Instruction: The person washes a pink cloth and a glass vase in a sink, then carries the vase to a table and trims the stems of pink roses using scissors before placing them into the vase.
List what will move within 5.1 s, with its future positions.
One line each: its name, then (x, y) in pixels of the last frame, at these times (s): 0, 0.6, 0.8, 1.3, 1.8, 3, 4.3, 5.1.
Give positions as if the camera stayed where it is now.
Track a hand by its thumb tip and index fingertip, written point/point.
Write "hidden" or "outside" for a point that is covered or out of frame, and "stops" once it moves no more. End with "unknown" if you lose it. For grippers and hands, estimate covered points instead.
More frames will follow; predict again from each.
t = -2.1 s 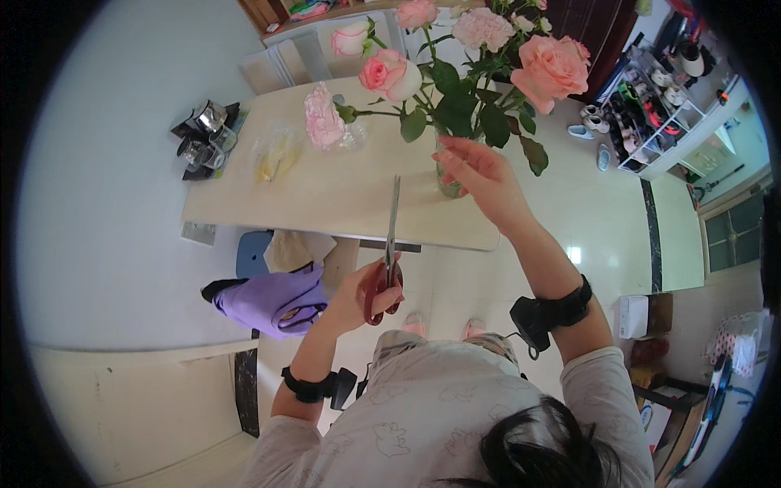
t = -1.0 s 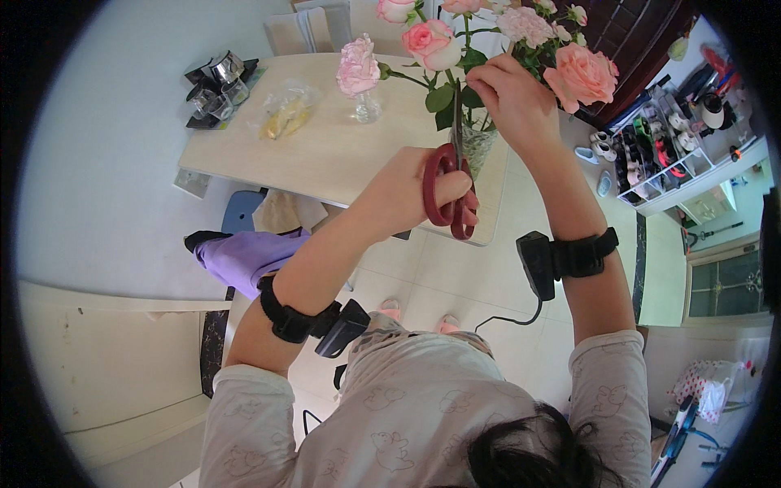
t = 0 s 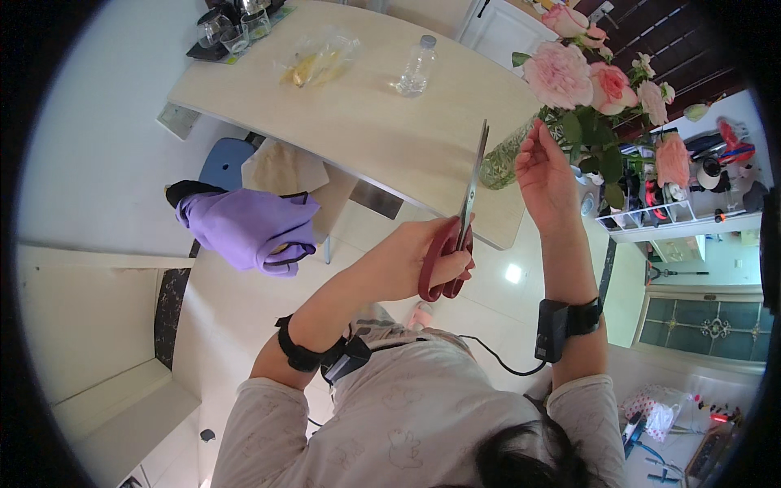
red-handled scissors: (464, 222) (448, 198) (444, 180) (435, 122) (452, 113) (425, 177) (489, 217) (513, 214)
left hand: (472, 258)/(472, 241) (444, 237)/(457, 209) (426, 208)/(437, 194) (410, 147)/(422, 137) (426, 124)/(435, 117) (414, 204)/(421, 191) (485, 243)/(490, 222) (504, 236)/(512, 201)
right hand: (544, 132)/(535, 125) (575, 129)/(566, 127) (561, 121)/(550, 121) (552, 119)/(536, 118) (540, 139)/(528, 133) (533, 184)/(522, 185) (559, 146)/(558, 143) (554, 178)/(556, 170)

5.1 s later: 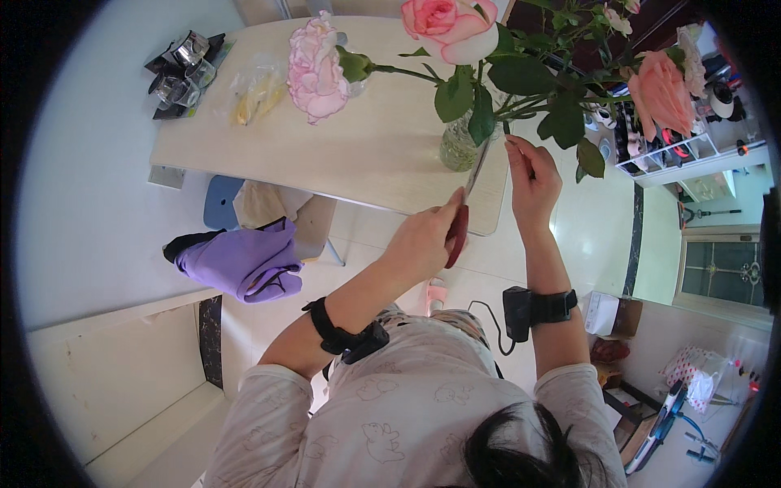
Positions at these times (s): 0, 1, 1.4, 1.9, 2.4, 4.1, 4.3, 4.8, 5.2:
red-handled scissors: (465, 205) (429, 165) (426, 171) (444, 168) (427, 218) (390, 182) (378, 174) (367, 149) (343, 146)
green stem trimmings: (506, 128) (506, 134) (516, 136) (517, 148) hidden (528, 211) (538, 216) (545, 220) (576, 230)
left hand: (458, 232)/(462, 190) (421, 189)/(420, 183) (418, 198)/(423, 188) (437, 193)/(444, 183) (422, 244)/(435, 229) (394, 196)/(384, 192) (384, 186)/(376, 178) (373, 167)/(361, 149) (350, 161)/(340, 146)
right hand: (509, 149)/(510, 139) (519, 146)/(516, 144) (530, 148)/(524, 152) (533, 153)/(529, 158) (516, 123)/(519, 132) (534, 193)/(524, 191) (545, 197)/(535, 201) (555, 204)/(550, 213) (584, 221)/(580, 217)

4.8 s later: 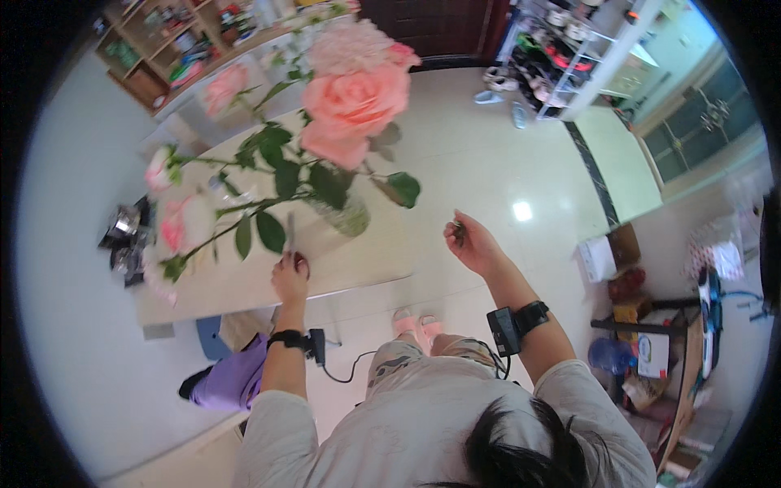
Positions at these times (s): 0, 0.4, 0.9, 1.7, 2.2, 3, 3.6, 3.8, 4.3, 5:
red-handled scissors: (292, 250) (276, 254) (268, 279) stops
clear glass vase: (342, 210) (342, 210) (342, 210) (342, 210) (301, 241) (274, 251) (254, 259) (254, 259) (244, 265) (230, 273)
bunch of pink roses: (293, 152) (293, 152) (293, 152) (293, 152) (293, 152) (244, 196) (195, 201) (189, 201) (170, 254) (147, 222)
green stem trimmings: (458, 232) (498, 218) hidden hidden hidden hidden hidden hidden hidden hidden
left hand: (303, 262)/(287, 253) (287, 264)/(273, 256) (341, 287)/(323, 278) (316, 253)/(289, 250) (280, 243)/(257, 234) (280, 250)/(261, 233) (273, 254)/(239, 245) (266, 269)/(231, 267) (249, 275)/(231, 272) (258, 291)/(242, 277)
right hand: (459, 212)/(459, 223) (501, 206)/(496, 205) (599, 228)/(597, 230) (454, 212)/(443, 200) (326, 214)/(318, 190) (338, 216)/(335, 202) (268, 222)/(265, 215) (246, 216)/(243, 208) (243, 254)/(234, 238) (184, 217)/(183, 211)

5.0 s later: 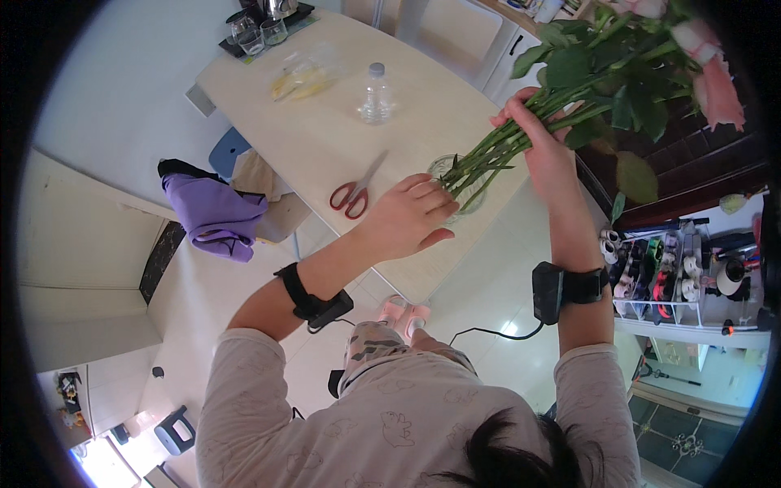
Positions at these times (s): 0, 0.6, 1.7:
clear glass vase: (456, 189) (451, 183) (651, 304)
bunch of pink roses: (583, 95) (630, 117) (746, 317)
left hand: (448, 231)/(457, 205) (423, 209)/(421, 204) (642, 305)/(648, 301)
right hand: (516, 106)/(517, 99) (576, 98)/(573, 103) (739, 316)/(735, 314)

